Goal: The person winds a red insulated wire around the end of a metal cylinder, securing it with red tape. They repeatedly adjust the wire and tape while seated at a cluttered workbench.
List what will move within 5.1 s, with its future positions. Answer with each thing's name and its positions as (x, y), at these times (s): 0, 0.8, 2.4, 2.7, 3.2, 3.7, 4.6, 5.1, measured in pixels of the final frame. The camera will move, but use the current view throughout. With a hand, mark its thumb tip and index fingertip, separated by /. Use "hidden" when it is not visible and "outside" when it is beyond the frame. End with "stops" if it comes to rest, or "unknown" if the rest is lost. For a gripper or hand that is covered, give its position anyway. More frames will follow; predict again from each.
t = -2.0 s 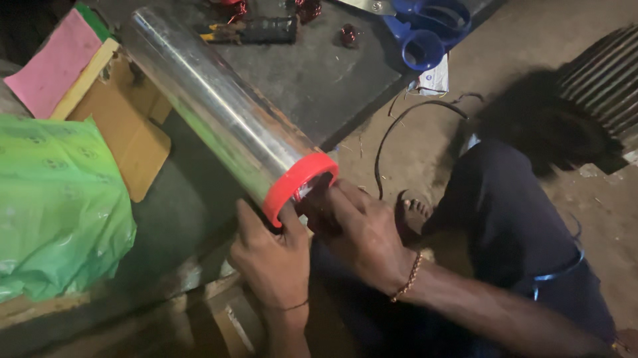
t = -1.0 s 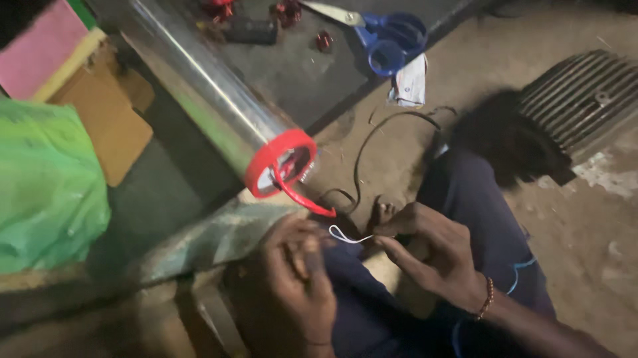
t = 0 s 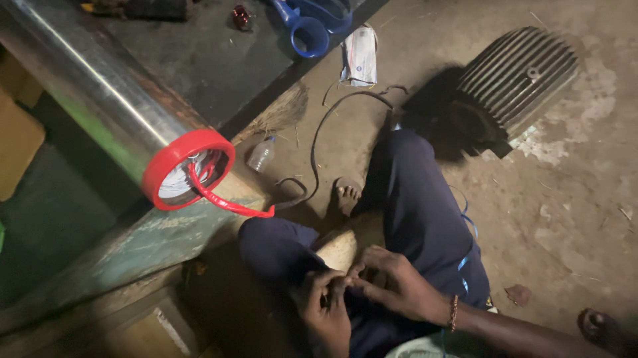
white looped string: hidden hidden outside outside (429, 258) (355, 245) (353, 289) (374, 209)
left hand: (344, 276)/(338, 274) (354, 283)/(344, 284) (431, 209)/(398, 180) (580, 281)/(599, 222) (449, 237)/(449, 228) (359, 310)/(348, 283) (310, 283)/(306, 266) (256, 238)/(240, 239)
right hand: (355, 287)/(352, 275) (362, 297)/(360, 285) (436, 273)/(444, 246) (426, 289)/(432, 260) (478, 229)/(462, 213) (377, 256)/(366, 249) (366, 290)/(363, 268) (350, 219)/(338, 213)

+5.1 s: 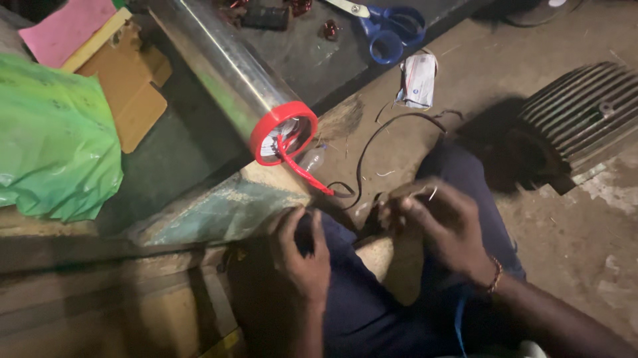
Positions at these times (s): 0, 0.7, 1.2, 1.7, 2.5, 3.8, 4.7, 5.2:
steel cylinder with red rim: (224, 62) (224, 62) (224, 62) (230, 70) (230, 71) (226, 73) (227, 80) (226, 79)
black cable wrapped in red tape: (309, 179) (321, 186) (302, 135) (306, 146) (291, 130) stops
white looped string: (431, 194) (367, 185) (328, 138) (338, 148) hidden (334, 164) (320, 146) (319, 156)
left hand: (317, 214)/(305, 210) (304, 175)/(295, 166) (281, 157)/(253, 141) (284, 151)/(271, 146) (260, 146)/(262, 113) (259, 150)/(231, 106) (262, 156)/(228, 111) (263, 155)/(228, 113)
right hand: (405, 206)/(394, 200) (368, 190)/(361, 190) (357, 159)/(337, 130) (369, 169)/(340, 139) (328, 175)/(311, 132) (332, 175)/(334, 162) (311, 163)/(297, 151) (319, 168)/(309, 156)

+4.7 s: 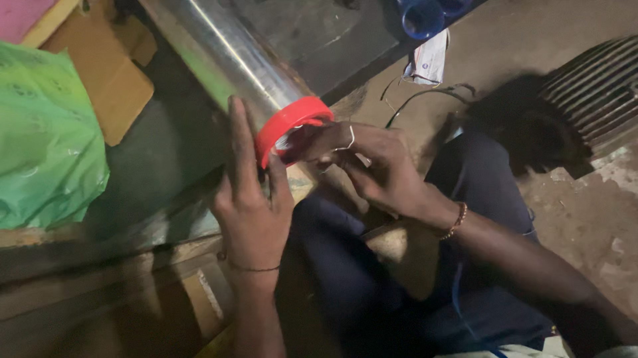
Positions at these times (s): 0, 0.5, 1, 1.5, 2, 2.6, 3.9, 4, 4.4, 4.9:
steel cylinder with red rim: (227, 58) (225, 57) (226, 48) (223, 49) (220, 50) (219, 44) (222, 47) stops
white looped string: (348, 142) (345, 153) (338, 168) (339, 167) hidden hidden hidden hidden hidden hidden
left hand: (274, 152)/(233, 101) (274, 150)/(232, 101) (272, 154)/(230, 103) (272, 155)/(232, 105) (272, 156)/(229, 107) (269, 156)/(227, 108) (267, 160)/(224, 110) (267, 161)/(224, 112) (268, 155)/(228, 109) (263, 159)/(223, 115)
right hand: (331, 158)/(316, 146) (340, 164)/(329, 151) (326, 175)/(323, 158) (316, 171)/(315, 154) (310, 165)/(307, 146) (298, 166)/(299, 146) (308, 172)/(303, 146) (307, 175)/(302, 149) (301, 166)/(301, 146) (295, 166)/(296, 150)

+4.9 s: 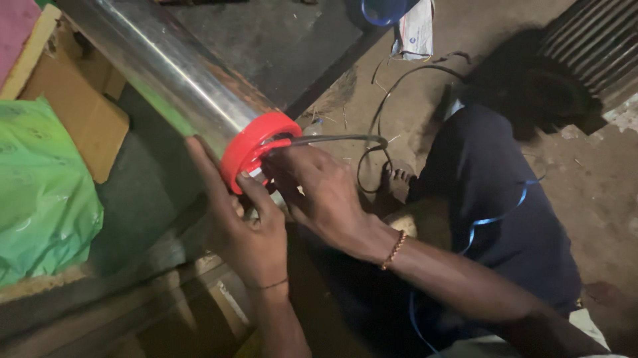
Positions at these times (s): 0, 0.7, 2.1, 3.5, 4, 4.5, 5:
steel cylinder with red rim: (169, 75) (175, 69) (178, 83) (186, 97) (184, 91) (196, 97) (199, 93)
black cable wrapped in red tape: (272, 145) (279, 186) (280, 137) (372, 119) (372, 121) (266, 140) (275, 122)
left hand: (240, 177)/(185, 143) (247, 166)/(186, 137) (235, 157)/(192, 122) (242, 158)/(194, 119) (225, 138)/(207, 101) (216, 153)/(197, 110) (231, 154)/(206, 105)
right hand: (276, 177)/(272, 161) (323, 186)/(321, 157) (269, 153)/(296, 120) (264, 137)/(227, 92) (263, 138)/(224, 97) (260, 142)/(230, 81) (281, 160)/(264, 105)

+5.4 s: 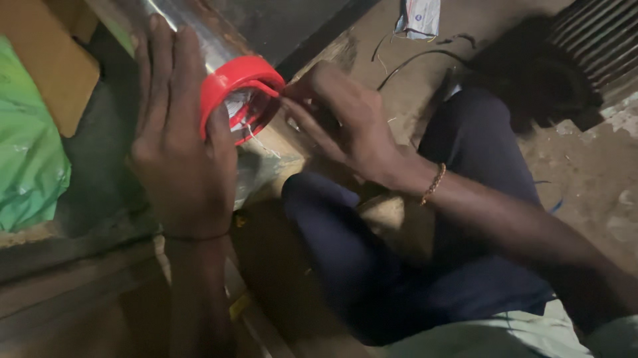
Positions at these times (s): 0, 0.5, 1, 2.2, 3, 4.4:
steel cylinder with red rim: (184, 25) (171, 45) (174, 65) (182, 73) (176, 68) (178, 62)
black cable wrapped in red tape: (264, 88) (279, 90) (356, 95) (226, 119) (222, 117) (351, 107)
left hand: (204, 99)/(186, 36) (212, 127)/(150, 74) (213, 144)/(147, 101) (177, 120)/(113, 66) (201, 122)/(128, 54) (203, 117)/(140, 83)
right hand: (288, 107)/(291, 90) (257, 96)/(269, 56) (244, 120)/(230, 41) (222, 121)/(214, 49) (226, 126)/(217, 51) (233, 96)/(223, 44)

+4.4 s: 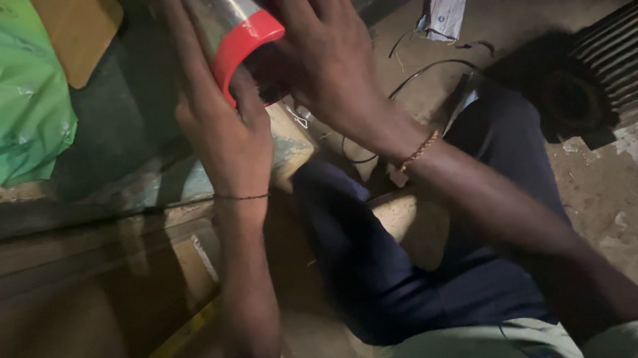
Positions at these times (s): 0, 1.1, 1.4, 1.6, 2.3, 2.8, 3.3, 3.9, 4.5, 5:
steel cylinder with red rim: (219, 15) outside outside outside outside outside outside (241, 7) (243, 7) (241, 39)
black cable wrapped in red tape: (399, 89) (340, 109) (421, 99) (419, 130) (344, 77) (326, 110) (347, 145) (362, 152) stops
left hand: (235, 82)/(179, 29) (275, 103)/(173, 19) (257, 86)/(178, 5) (269, 70)/outside (258, 40)/outside (253, 83)/(215, 15) (238, 58)/(215, 0) (235, 74)/(212, 14) (231, 68)/(207, 5) (220, 69)/(209, 26)
right hand: (268, 64)/(273, 1) (371, 112)/(373, 90) (480, 136)/(468, 93) (443, 156)/(424, 106) (308, 95)/(318, 27) (321, 122)/(305, 38) (326, 106)/(299, 73) (300, 88)/(272, 42) (297, 82)/(280, 36) (272, 64)/(242, 9)

